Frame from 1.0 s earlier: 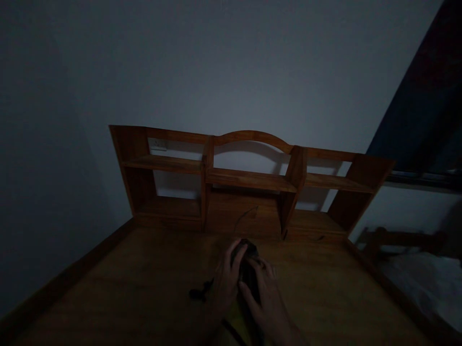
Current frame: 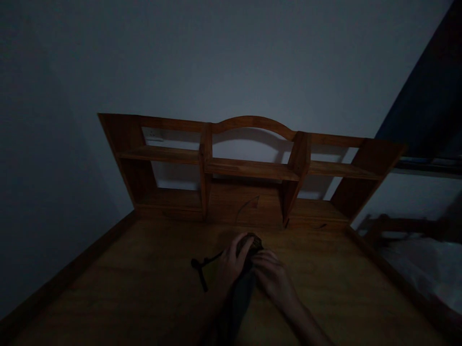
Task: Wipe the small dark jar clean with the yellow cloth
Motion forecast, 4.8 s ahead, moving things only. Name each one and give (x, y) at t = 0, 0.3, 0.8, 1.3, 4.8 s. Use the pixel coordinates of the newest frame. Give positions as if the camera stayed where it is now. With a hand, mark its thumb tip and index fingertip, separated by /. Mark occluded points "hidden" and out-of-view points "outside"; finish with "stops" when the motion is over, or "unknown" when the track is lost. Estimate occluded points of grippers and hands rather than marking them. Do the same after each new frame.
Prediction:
small dark glass jar: (250, 248) (248, 248) (250, 254) (249, 255) (260, 263)
yellow cloth with dark trim: (231, 290) (233, 290) (235, 294) (241, 294) hidden
left hand: (241, 250)/(252, 238) (240, 250)/(247, 234) (245, 258)/(252, 237) (245, 264)/(258, 247) (263, 269)/(265, 241)
right hand: (254, 267)/(248, 262) (259, 265)/(251, 258) (261, 261)/(252, 256) (259, 255)/(259, 258) unknown

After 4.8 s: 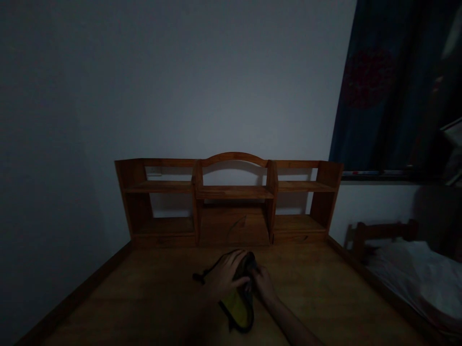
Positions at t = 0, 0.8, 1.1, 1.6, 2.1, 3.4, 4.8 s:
small dark glass jar: (245, 273) (247, 281) (249, 278) (247, 278) (250, 287) (246, 279) (239, 271)
yellow cloth with dark trim: hidden (225, 277) (234, 274) (232, 275) (230, 277) (234, 294) (241, 296)
left hand: (248, 279)/(248, 252) (250, 308)/(251, 263) (245, 286)/(249, 265) (245, 289)/(245, 262) (246, 307)/(252, 273) (245, 292)/(246, 262) (241, 281)/(235, 255)

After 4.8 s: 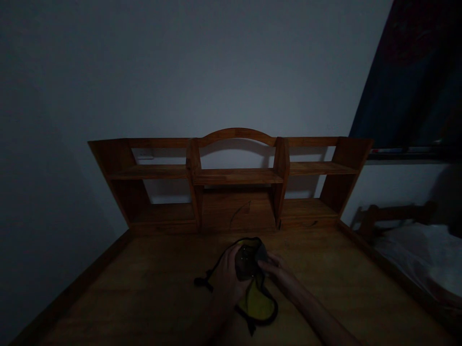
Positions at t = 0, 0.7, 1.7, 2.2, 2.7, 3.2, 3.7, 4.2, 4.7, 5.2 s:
small dark glass jar: (245, 263) (248, 269) (248, 267) (254, 275) (252, 274) (249, 272) (251, 277) (251, 274) (249, 270) (251, 273)
left hand: (248, 272)/(240, 246) (250, 276)/(247, 250) (252, 282)/(243, 249) (253, 282)/(257, 257) (257, 289)/(250, 253) (251, 284)/(251, 251) (257, 293)/(258, 257) (258, 291)/(250, 254) (256, 287)/(248, 251) (252, 283)/(254, 254)
right hand: (260, 263)/(256, 253) (261, 262)/(254, 259) (263, 262)/(256, 256) (259, 267)/(255, 263) (263, 261)/(262, 273) (259, 270)/(255, 263) (259, 268)/(257, 269) (262, 261)/(261, 270) (260, 264)/(257, 261) (262, 262)/(259, 263)

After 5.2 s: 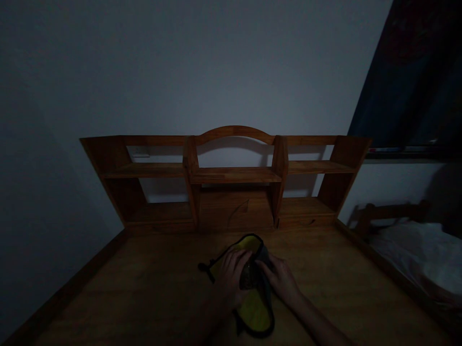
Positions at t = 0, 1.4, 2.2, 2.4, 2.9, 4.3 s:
yellow cloth with dark trim: (245, 289) (242, 295) (234, 282) (238, 280) (232, 279) (236, 270)
left hand: (250, 283)/(251, 254) (247, 282)/(247, 253) (248, 288)/(255, 254) (250, 293)/(257, 257) (247, 286)/(253, 255) (247, 291)/(252, 257)
right hand: (260, 261)/(257, 262) (257, 264)/(256, 272) (257, 263)/(255, 268) (263, 268)/(256, 256) (254, 268)/(250, 261) (259, 268)/(254, 256)

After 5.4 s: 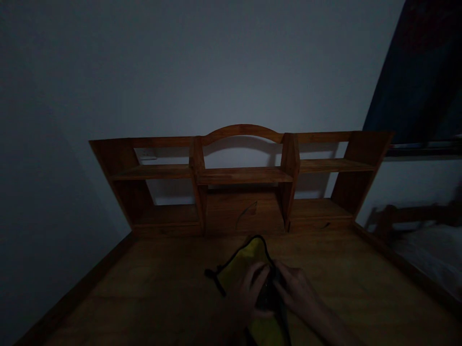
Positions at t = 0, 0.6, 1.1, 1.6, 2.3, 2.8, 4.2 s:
yellow cloth with dark trim: (250, 285) (253, 299) (255, 306) (257, 308) (258, 311) (247, 314) (249, 306)
left hand: (271, 314)/(269, 268) (275, 327)/(266, 269) (272, 314)/(263, 263) (261, 292)/(274, 274) (263, 297)/(262, 264) (263, 287)/(274, 267) (263, 292)/(276, 267)

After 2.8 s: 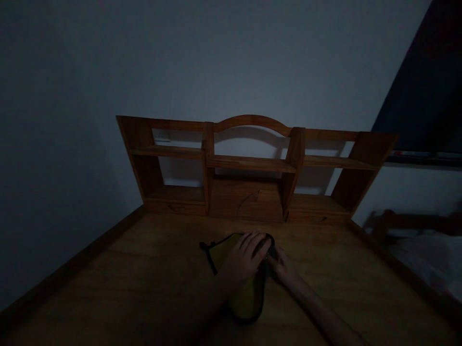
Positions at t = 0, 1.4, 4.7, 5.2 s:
small dark glass jar: (263, 254) (264, 253) (258, 261) (256, 261)
yellow cloth with dark trim: (242, 278) (244, 272) (238, 270) (235, 262)
right hand: (263, 253)/(261, 241) (266, 250)/(262, 239) (257, 259)/(253, 249) (258, 258)/(254, 246)

